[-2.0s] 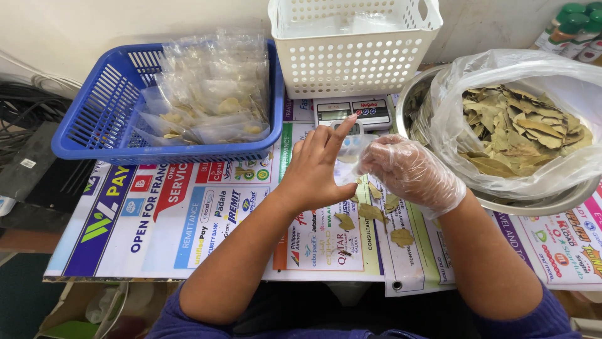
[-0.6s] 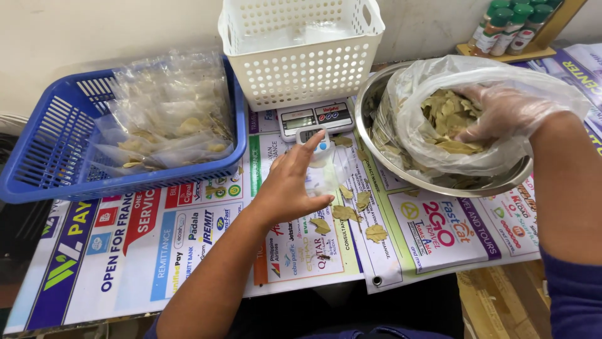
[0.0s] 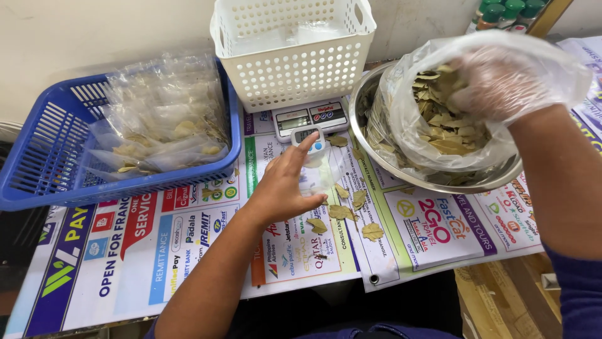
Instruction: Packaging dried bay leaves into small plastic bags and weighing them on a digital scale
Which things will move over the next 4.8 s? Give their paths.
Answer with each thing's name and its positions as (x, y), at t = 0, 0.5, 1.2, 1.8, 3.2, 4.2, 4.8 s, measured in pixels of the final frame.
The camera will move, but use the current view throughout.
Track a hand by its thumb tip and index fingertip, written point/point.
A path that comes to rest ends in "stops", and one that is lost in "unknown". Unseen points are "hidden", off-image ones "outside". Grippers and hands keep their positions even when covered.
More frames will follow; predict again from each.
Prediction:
small clear plastic bag: (319, 173) (315, 173) (314, 173) (313, 172) (308, 177) (302, 175) (298, 175)
bunch of dried bay leaves: hidden hidden (464, 86) (483, 81) (341, 109) (334, 125) (318, 138)
left hand: (324, 197)/(319, 135) (323, 197)/(318, 134) (322, 197)/(316, 135) (326, 202)/(317, 131) (302, 177)/(324, 148) (300, 172)/(323, 149) (290, 170)/(324, 152)
right hand: (457, 103)/(453, 75) (462, 118)/(452, 69) (452, 101)/(451, 82) (479, 91)/(476, 75) (341, 109)/(347, 101) (339, 131)/(339, 113) (329, 134)/(328, 122)

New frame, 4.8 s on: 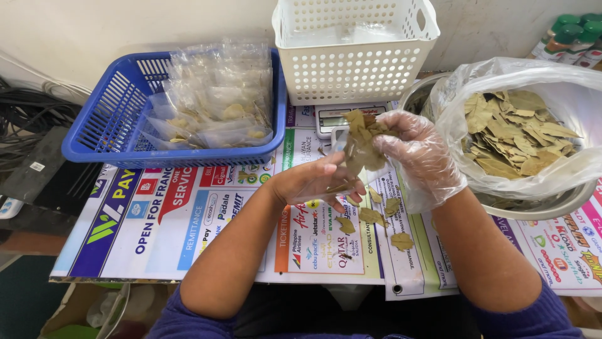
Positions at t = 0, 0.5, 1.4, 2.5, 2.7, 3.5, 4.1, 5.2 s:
small clear plastic bag: (336, 175) (336, 174) (354, 142) (347, 146) (346, 146) (342, 142) (349, 148) (355, 145)
bunch of dried bay leaves: (363, 141) (358, 147) (368, 131) (344, 146) (341, 147) (339, 145) (346, 149) (356, 146)
left hand: (332, 168)/(364, 156) (331, 164)/(364, 160) (327, 146)/(342, 129) (338, 153)/(346, 142) (338, 153)/(347, 143) (332, 150)/(343, 134) (337, 161)/(348, 145) (342, 161)/(351, 142)
right hand: (374, 139)/(375, 127) (372, 148)/(376, 137) (376, 135)/(373, 124) (367, 138)/(366, 132) (371, 139)/(374, 126) (384, 124)/(385, 119) (365, 146)/(365, 136) (381, 128)/(388, 130)

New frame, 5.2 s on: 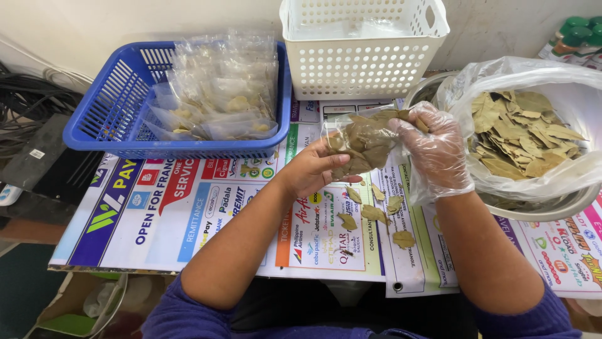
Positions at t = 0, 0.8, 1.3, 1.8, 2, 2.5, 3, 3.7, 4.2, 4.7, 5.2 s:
small clear plastic bag: (361, 141) (362, 149) (362, 144) (357, 137) (360, 139) (365, 141) (347, 130) (326, 164) (164, 125) (172, 119) (177, 121)
bunch of dried bay leaves: (362, 142) (360, 151) (356, 148) (351, 141) (352, 144) (359, 145) (340, 131) (320, 168) (165, 128) (173, 123) (178, 125)
left hand: (348, 157)/(357, 138) (354, 166)/(362, 151) (354, 161)/(364, 149) (346, 154)/(355, 139) (349, 158)/(357, 144) (349, 164)/(361, 146) (339, 146)/(346, 127) (312, 172)/(321, 152) (147, 133)/(153, 125) (145, 127)/(152, 120) (160, 119)/(166, 122)
right hand: (389, 125)/(396, 128) (371, 139)/(380, 143) (403, 111)/(408, 112) unknown

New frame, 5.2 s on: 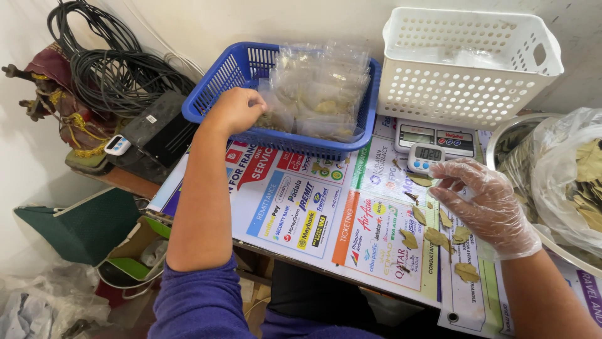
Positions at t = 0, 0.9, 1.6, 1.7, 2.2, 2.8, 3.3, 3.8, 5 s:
small clear plastic bag: hidden hidden hidden hidden hidden hidden hidden (453, 138) (440, 165)
left hand: (261, 108)/(264, 112) (257, 65)/(243, 63) (373, 37)/(359, 20) (426, 40)/(413, 31) (431, 61)/(427, 60) (414, 39)/(421, 26) (431, 12)/(414, 26) (437, 107)/(431, 113) (419, 164)/(418, 165)
right hand: (433, 191)/(432, 172) (432, 193)/(432, 175) (425, 194)/(425, 179) (421, 195)/(420, 182) (415, 197)/(414, 181) (416, 195)/(418, 183) (414, 194)/(415, 183) (438, 176)/(464, 132) (452, 173)/(460, 162)

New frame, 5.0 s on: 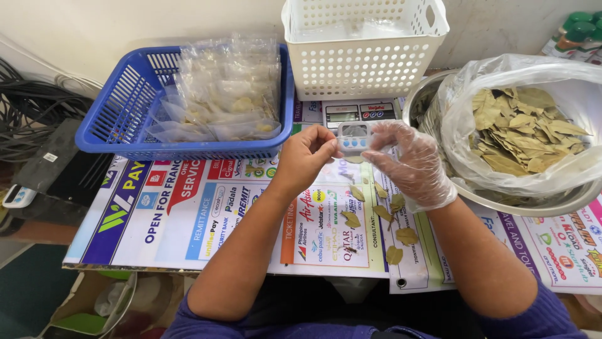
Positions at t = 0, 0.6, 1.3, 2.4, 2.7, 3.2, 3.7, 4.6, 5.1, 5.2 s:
small clear plastic bag: (356, 141) (351, 158) (348, 148) (351, 158) stops
left hand: (338, 144)/(338, 145) (349, 167)/(346, 165) (348, 149)/(330, 109) (359, 186)/(354, 118) (359, 183)/(354, 117) (358, 185)/(355, 121) stops
right hand: (365, 147)/(371, 134) (360, 151)/(360, 151) (369, 146)/(356, 140) (399, 142)/(398, 129) (518, 159)/(510, 111) (521, 121)/(509, 97) (541, 110)/(534, 87) (504, 164)/(503, 114) (491, 143)/(480, 103) (493, 134)/(484, 108)

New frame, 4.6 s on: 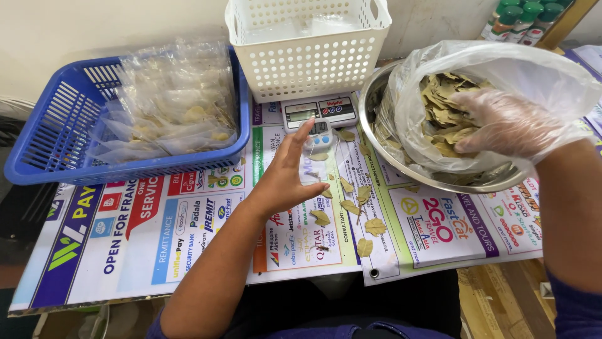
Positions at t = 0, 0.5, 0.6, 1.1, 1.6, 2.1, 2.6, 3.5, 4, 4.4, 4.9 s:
small clear plastic bag: (316, 160) (316, 161) (316, 161) (316, 162) (319, 167) (311, 176) (303, 184) (311, 184) (320, 141) (319, 145) (315, 149)
bunch of dried bay leaves: hidden (443, 112) (442, 110) (488, 89) (359, 106) (351, 116) (330, 142) (321, 175) (319, 142) (318, 145) (313, 150)
left hand: (327, 188)/(313, 121) (327, 189)/(314, 122) (326, 190)/(313, 122) (330, 196)/(318, 124) (324, 196)/(335, 144) (308, 184)/(331, 143) (294, 171)/(335, 150) (297, 178)/(340, 167) (288, 154)/(316, 133) (305, 151)/(315, 135) (310, 158)/(321, 142)
right hand: (460, 149)/(454, 101) (447, 129)/(432, 92) (447, 120)/(437, 96) (479, 102)/(480, 84) (346, 110)/(354, 86) (349, 115)/(350, 104) (336, 141)/(325, 131) (326, 160)/(315, 163) (338, 130)/(331, 132) (338, 134)/(336, 123) (330, 132)/(330, 126)

